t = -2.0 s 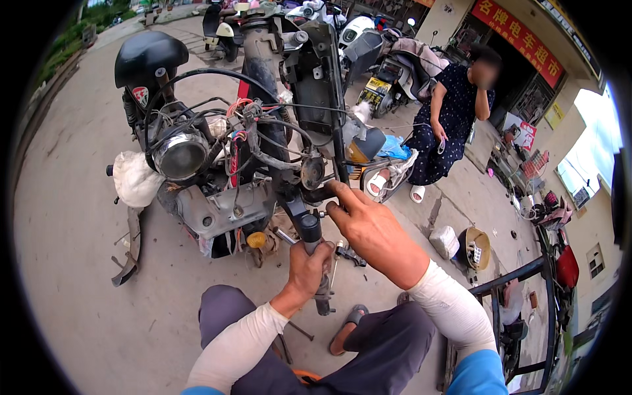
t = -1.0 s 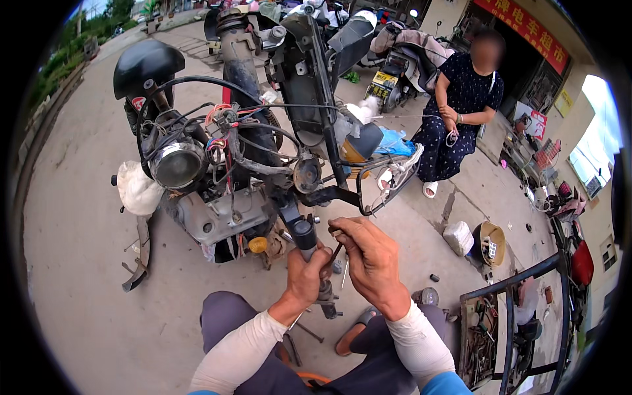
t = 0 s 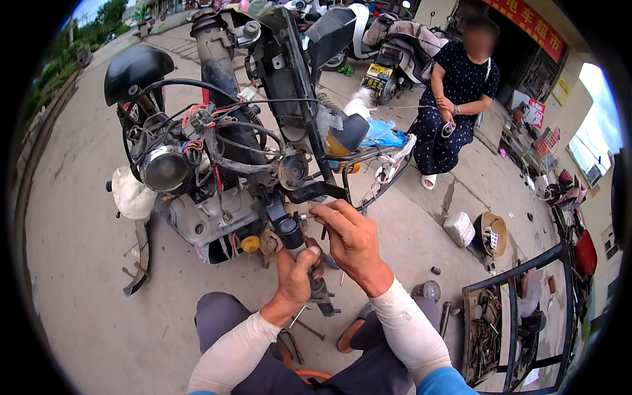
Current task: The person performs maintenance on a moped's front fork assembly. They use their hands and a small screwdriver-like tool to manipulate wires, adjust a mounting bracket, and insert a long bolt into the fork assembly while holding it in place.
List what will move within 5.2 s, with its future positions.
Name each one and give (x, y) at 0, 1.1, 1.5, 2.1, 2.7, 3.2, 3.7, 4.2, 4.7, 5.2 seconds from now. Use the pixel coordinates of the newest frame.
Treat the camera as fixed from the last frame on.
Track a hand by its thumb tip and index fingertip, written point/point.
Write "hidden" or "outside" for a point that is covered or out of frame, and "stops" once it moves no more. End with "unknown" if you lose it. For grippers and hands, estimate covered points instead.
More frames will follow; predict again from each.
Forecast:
L-shaped hex key: (324, 229) (314, 217) (317, 200) (342, 186) (334, 221) (322, 222) (316, 216) (332, 232) (312, 210) (328, 214)
right hand: (327, 224)/(316, 208) (321, 199)/(320, 185) (316, 197)/(330, 205) (333, 192)/(340, 194) (336, 240)/(333, 227) (333, 220)/(323, 215) (323, 216)/(317, 210) (328, 262)/(334, 226) (318, 172)/(327, 173) (349, 217)/(342, 212)

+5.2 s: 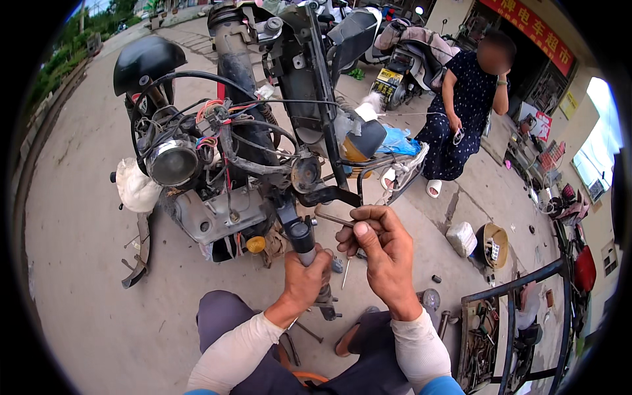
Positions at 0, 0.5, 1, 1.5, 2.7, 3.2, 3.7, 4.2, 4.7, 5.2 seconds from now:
L-shaped hex key: (338, 219) (353, 222) (332, 230) (328, 223) (331, 225) (343, 235) (333, 216) (325, 218) stops
right hand: (359, 224)/(352, 218) (344, 240)/(335, 233) (342, 234)/(334, 226) (338, 225)/(327, 218) (333, 244)/(335, 213) (336, 274)/(344, 243) (328, 188)/(343, 193) (329, 180)/(348, 193) (326, 179)/(347, 193) (323, 186)/(342, 197)

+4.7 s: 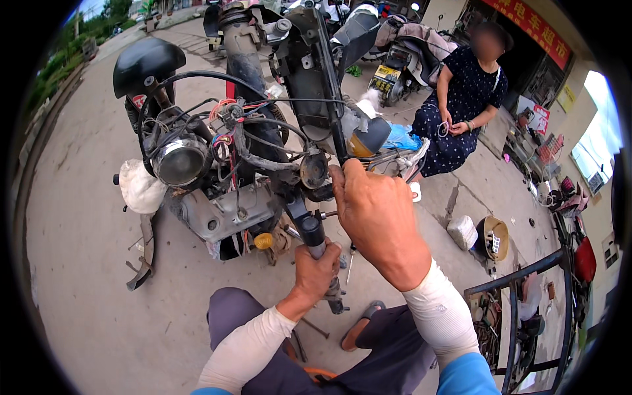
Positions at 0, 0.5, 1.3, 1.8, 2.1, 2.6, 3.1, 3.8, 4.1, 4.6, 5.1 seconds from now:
L-shaped hex key: (334, 212) (331, 215) (342, 207) (347, 201) (359, 207) (336, 232) (332, 220) (331, 218) (335, 217) (351, 227) (351, 230)
left hand: (338, 244)/(332, 253) (339, 247)/(332, 257) (335, 246)/(329, 259) (337, 246)/(330, 257) (334, 245)/(325, 261) (328, 253)/(317, 266) (325, 250)/(316, 264) (329, 249)/(319, 265) (330, 244)/(327, 259) (342, 243)/(338, 259) (350, 243)/(348, 260)
right hand: (334, 176)/(354, 188) (332, 182)/(350, 193) (337, 189)/(355, 191) (349, 179)/(366, 187) (373, 214)/(375, 215) (348, 238)/(341, 232) (344, 228)/(338, 219) (341, 231)/(337, 218) (344, 233)/(341, 217) (358, 253)/(362, 229) (367, 256)/(369, 218)

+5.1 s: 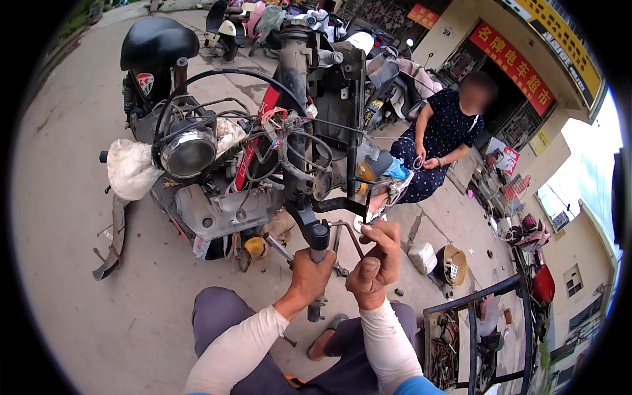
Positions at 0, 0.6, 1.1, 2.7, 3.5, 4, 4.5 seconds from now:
L-shaped hex key: (354, 238) (347, 198) (339, 215) (322, 226) (329, 220) (328, 225) (325, 227)
silver socket-head bolt: (330, 224) (324, 224) (324, 225) (310, 228) (322, 221) (322, 224) (318, 226)
left hand: (331, 254)/(328, 269) (321, 251)/(318, 268) (324, 253)/(320, 262) (319, 258)/(313, 269) (324, 246)/(322, 259) (323, 249)/(320, 263) (319, 252)/(317, 261)
right hand: (368, 259)/(367, 229) (333, 171)/(345, 166) (346, 215)/(349, 213) (330, 229)/(323, 219) (339, 214)/(328, 231) (337, 217)/(325, 227) (337, 222)/(323, 227)

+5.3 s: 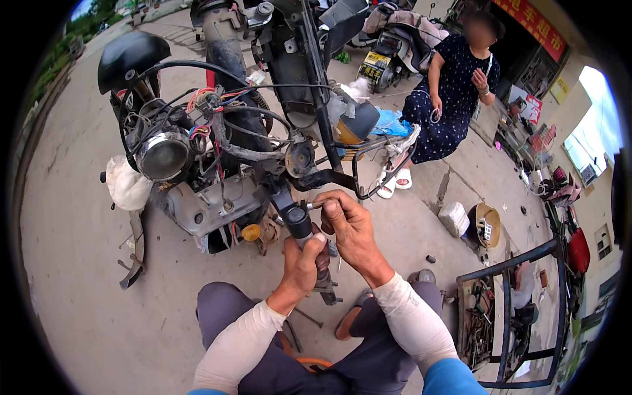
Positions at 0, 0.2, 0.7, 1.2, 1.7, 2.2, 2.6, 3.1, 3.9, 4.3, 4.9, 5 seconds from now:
L-shaped hex key: (318, 205) (319, 204) (319, 199) (319, 203) (326, 194) (378, 228) (401, 234) (435, 239) (452, 265) (459, 267) (420, 261) (406, 261)
short socket-head bolt: hidden hidden hidden hidden hidden hidden hidden (371, 256) (371, 256) (374, 271) (410, 261) (395, 262)
left hand: (320, 234)/(318, 242) (322, 232)/(319, 239) (323, 230)/(320, 235) (322, 227)/(322, 240) (325, 225)/(326, 241) (288, 243)/(299, 236) (267, 294)/(269, 290) (307, 316)/(308, 310) (370, 272)/(371, 265) (370, 277)/(369, 272) (397, 261)/(389, 254) (386, 261)/(377, 254)
right hand: (329, 201)/(313, 204) (330, 199)/(315, 203) (328, 196)/(316, 198) (327, 195)/(315, 203) (341, 185)/(324, 198) (372, 216)/(359, 227) (415, 204)/(404, 206) (457, 209)/(447, 210) (476, 239)/(469, 234) (484, 241)/(475, 237) (412, 267)/(408, 253) (396, 269)/(393, 254)

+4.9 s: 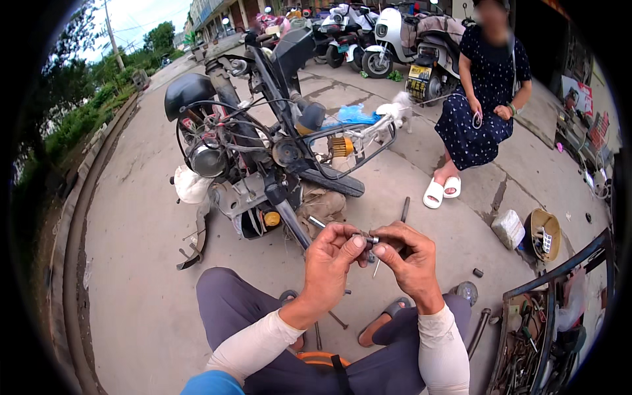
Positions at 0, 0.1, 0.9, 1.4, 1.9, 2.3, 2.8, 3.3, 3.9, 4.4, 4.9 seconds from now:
L-shaped hex key: (387, 243) (369, 241) (314, 201) (311, 205) (315, 199) (313, 202) (313, 201) (315, 201) (317, 202) (313, 201) hidden
short socket-head bolt: (370, 240) (351, 238) (296, 198) (293, 199) (295, 198) (297, 199) stops
left hand: (355, 238)/(354, 233) (339, 235)/(338, 231) (278, 232)/(281, 236) (276, 225)/(288, 228) (279, 223)/(296, 221) (281, 223)/(298, 227) stops
right hand: (375, 247)/(375, 234) (355, 246)/(355, 233) (304, 205)/(303, 193) (299, 205)/(300, 194) (304, 197)/(304, 191) (302, 200)/(304, 195) (302, 199)/(305, 197) (302, 199)/(307, 201) (302, 200)/(304, 196) (301, 197)/(305, 197) (305, 199)/(311, 202)

